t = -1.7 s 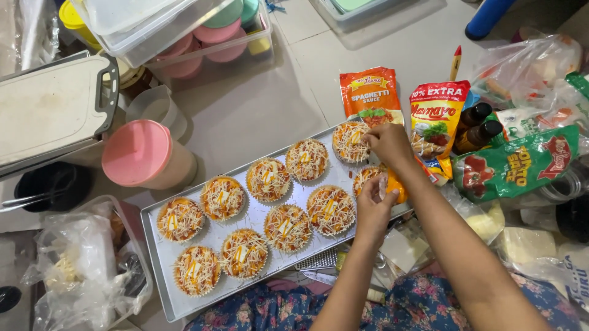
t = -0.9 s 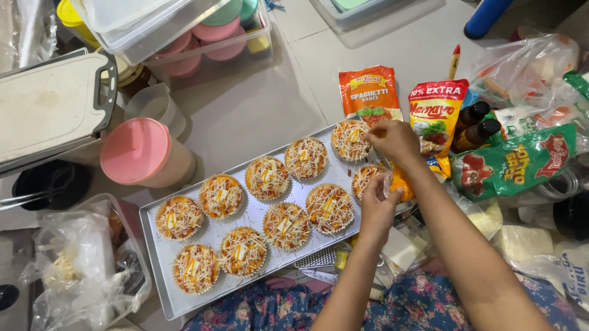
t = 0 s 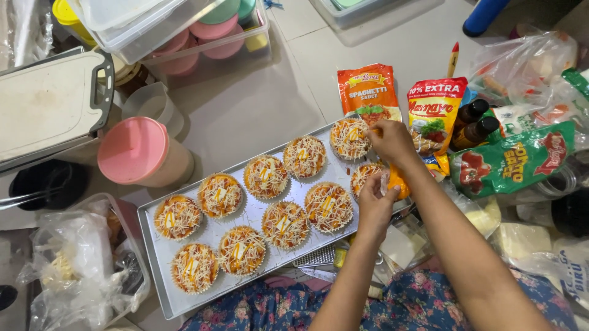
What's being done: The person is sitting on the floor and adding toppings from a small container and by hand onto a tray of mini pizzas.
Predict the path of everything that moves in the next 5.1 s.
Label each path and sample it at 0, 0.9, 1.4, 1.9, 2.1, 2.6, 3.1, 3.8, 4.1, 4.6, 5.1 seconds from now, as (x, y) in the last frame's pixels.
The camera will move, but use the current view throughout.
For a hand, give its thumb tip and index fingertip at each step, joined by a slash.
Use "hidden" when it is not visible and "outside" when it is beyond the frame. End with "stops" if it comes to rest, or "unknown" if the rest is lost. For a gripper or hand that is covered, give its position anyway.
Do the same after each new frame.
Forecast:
metal baking tray of mini pizzas: (273, 211) (273, 211) (273, 211) (273, 211) (273, 211) (273, 211) (278, 211) (283, 210) (289, 210) stops
orange plastic wrapper: (397, 184) (358, 270) (396, 244) (421, 240) stops
left hand: (399, 189)/(387, 174) (335, 314)/(338, 291) (329, 318)/(327, 297) (288, 292)/(281, 277) (278, 286)/(271, 273) (263, 285)/(256, 277) (252, 279)/(247, 277) (255, 280)/(248, 277) (262, 280)/(256, 276) (278, 275)/(250, 274) (263, 270)/(232, 278)
right hand: (368, 136)/(370, 135) (375, 276)/(368, 264) (423, 256)/(428, 246) (389, 263)/(390, 249) (380, 252)/(378, 241) (376, 230)/(371, 226) (373, 220)/(368, 221) (374, 222)/(371, 221) (381, 229)/(376, 230) (362, 243)/(362, 236) (312, 262)/(313, 249)

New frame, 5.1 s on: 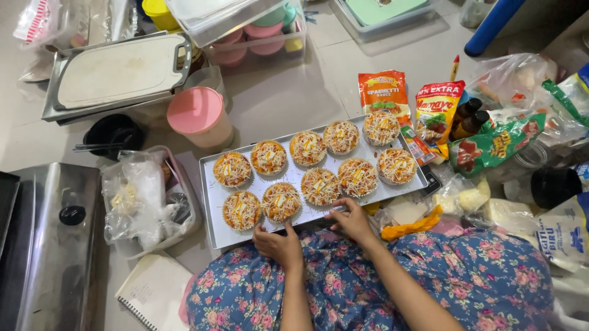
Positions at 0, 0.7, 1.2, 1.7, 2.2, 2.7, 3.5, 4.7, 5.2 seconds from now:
metal baking tray of mini pizzas: (312, 177) (312, 177) (312, 177) (312, 177) (312, 177) (312, 177) (312, 177) (306, 184) (312, 195)
left hand: (289, 221)/(263, 224) (277, 230)/(253, 222) (239, 227)/(235, 234) (239, 228)/(241, 232) (254, 229)/(240, 234) (292, 217)/(258, 214) (290, 222)/(267, 213) (324, 265)/(314, 250) (314, 266)/(304, 255)
right hand: (332, 213)/(333, 205) (304, 227)/(304, 220) (298, 228)/(297, 220) (295, 228)/(296, 221) (328, 212)/(335, 204) (326, 212)/(332, 204) (368, 202)/(374, 192) (391, 194)/(412, 174) (389, 206)/(411, 186)

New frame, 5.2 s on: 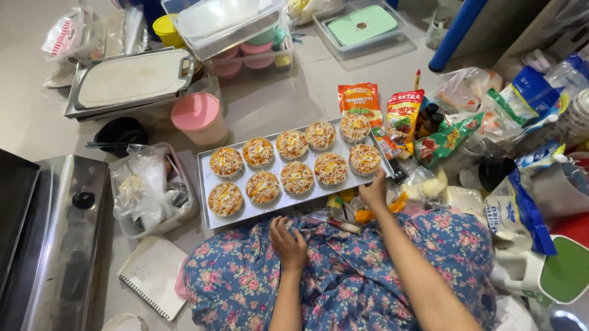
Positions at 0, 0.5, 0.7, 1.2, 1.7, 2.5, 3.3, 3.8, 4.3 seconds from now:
left hand: (295, 230)/(286, 219) (296, 227)/(287, 213) (296, 217)/(287, 201) (285, 210)/(277, 196) (272, 206)/(272, 200) (266, 207)/(266, 206) stops
right hand: (361, 185)/(378, 168) (344, 189)/(347, 181) (328, 195)/(329, 190) (314, 188)/(319, 187) (342, 181)/(343, 185) (346, 186)/(347, 189) (310, 187)/(310, 190) (315, 187)/(314, 191) (311, 192)/(310, 197)

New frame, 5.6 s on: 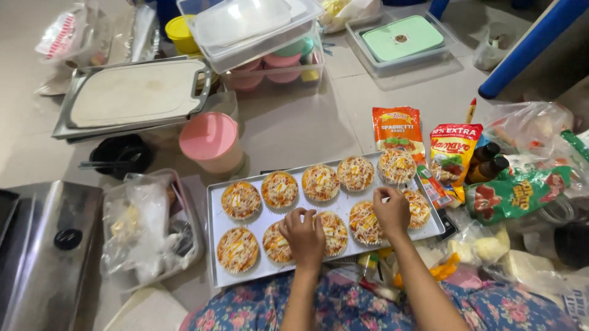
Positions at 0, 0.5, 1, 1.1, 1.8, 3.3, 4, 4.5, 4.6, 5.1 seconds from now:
left hand: (319, 218)/(316, 214) (326, 202)/(326, 197) (293, 208)/(292, 201) (281, 208)/(277, 202) (222, 219)/(217, 223) (215, 210)/(208, 205) (263, 209)/(261, 200) (250, 207)/(236, 188) (246, 209)/(231, 188) (265, 207)/(250, 183)
right hand: (377, 193)/(378, 194) (378, 186)/(376, 189) (359, 187)/(357, 184) (339, 195)/(338, 190) (253, 215)/(249, 187) (266, 202)/(263, 163) (315, 197)/(310, 157) (277, 204)/(272, 164) (274, 202)/(268, 163) (339, 197)/(348, 150)

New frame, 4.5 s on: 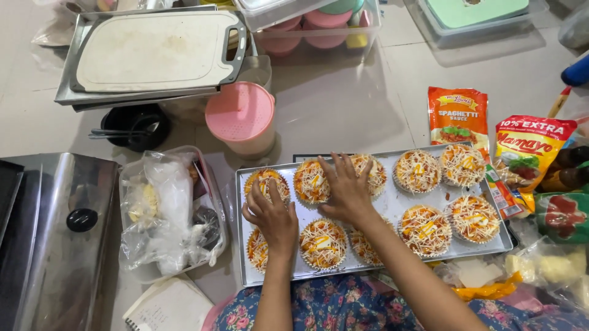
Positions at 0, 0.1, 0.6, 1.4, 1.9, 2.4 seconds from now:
left hand: (289, 203)/(276, 182) (284, 205)/(269, 182) (309, 207)/(295, 181) (322, 213)/(316, 187) (340, 230)/(338, 212) (448, 328)/(446, 306)
right hand: (323, 205)/(321, 156) (319, 201)/(315, 155) (397, 200)/(415, 144) (438, 198)/(444, 146) (474, 218)/(480, 211) (504, 305)/(502, 292)

